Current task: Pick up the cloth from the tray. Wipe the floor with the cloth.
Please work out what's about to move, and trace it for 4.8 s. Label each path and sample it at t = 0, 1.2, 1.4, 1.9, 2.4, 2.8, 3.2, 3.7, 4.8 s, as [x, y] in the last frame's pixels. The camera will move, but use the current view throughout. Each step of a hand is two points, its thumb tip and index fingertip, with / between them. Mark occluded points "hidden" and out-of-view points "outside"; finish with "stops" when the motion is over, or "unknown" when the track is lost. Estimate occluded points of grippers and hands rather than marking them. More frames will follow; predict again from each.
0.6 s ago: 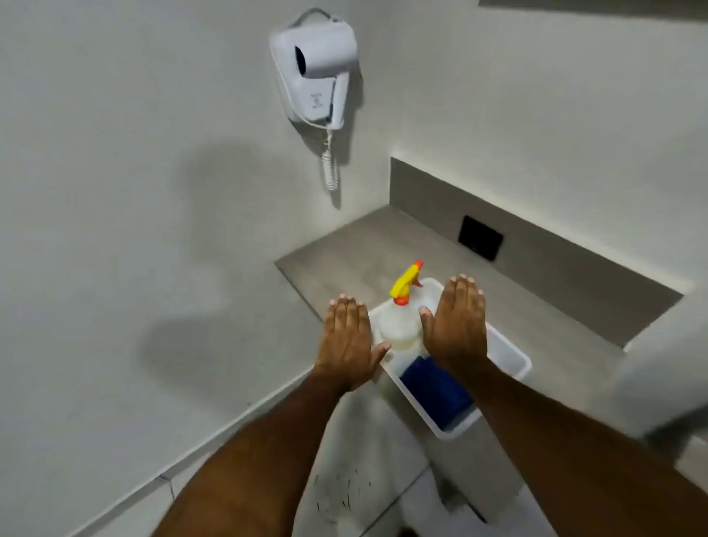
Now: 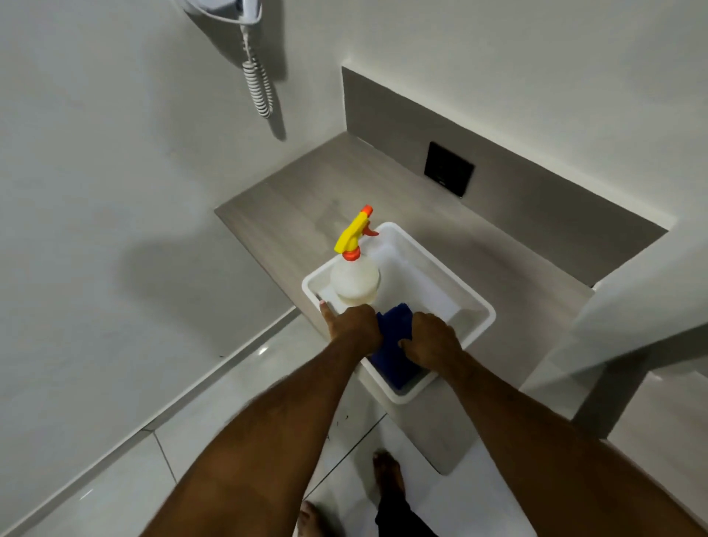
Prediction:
folded blue cloth: [395, 345] [294, 431] [307, 446] [314, 435] [314, 447] [315, 461] [299, 436] [308, 423] [340, 402]
left hand: [377, 336]/[366, 330] [286, 464]/[262, 441] [302, 479]/[278, 448] [302, 479]/[271, 441] [301, 478]/[270, 442] [301, 478]/[270, 440] [301, 477]/[270, 441] [304, 476]/[271, 438] [316, 459]/[292, 414]
right hand: [398, 342]/[410, 329] [302, 427]/[302, 423] [314, 443]/[314, 441] [312, 458]/[305, 437] [328, 451]/[308, 453] [324, 477]/[304, 470] [295, 459]/[289, 436] [303, 444]/[301, 423] [329, 417]/[335, 398]

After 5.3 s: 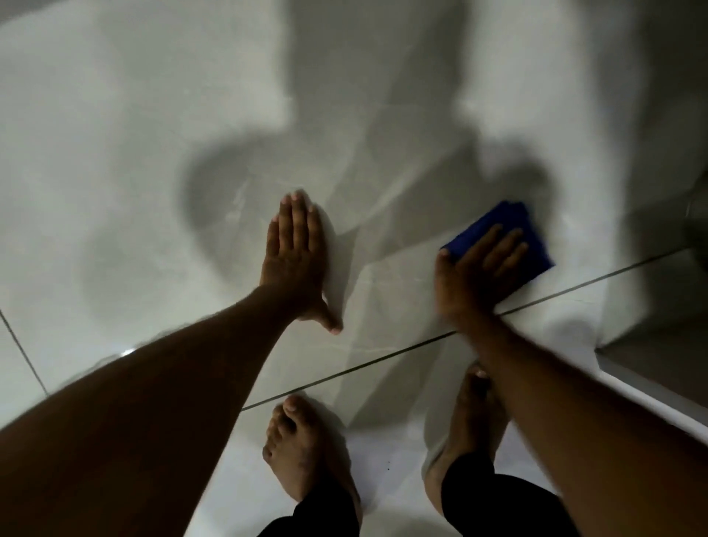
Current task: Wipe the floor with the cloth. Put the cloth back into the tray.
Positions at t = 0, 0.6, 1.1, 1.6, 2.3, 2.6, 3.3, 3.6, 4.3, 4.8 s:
folded blue cloth: [499, 252] [431, 283] [425, 253] [477, 185] [448, 293] [402, 310] hidden hidden hidden hidden
left hand: [347, 335]/[307, 203] [282, 359]/[218, 238] [284, 359]/[217, 240] [282, 357]/[213, 239] [355, 332]/[315, 313] [374, 330]/[363, 336] unknown
right hand: [445, 253]/[497, 231] [383, 293]/[424, 263] [373, 262]/[417, 233] [427, 195]/[471, 162] [410, 321]/[430, 280] [374, 324]/[371, 298] unknown

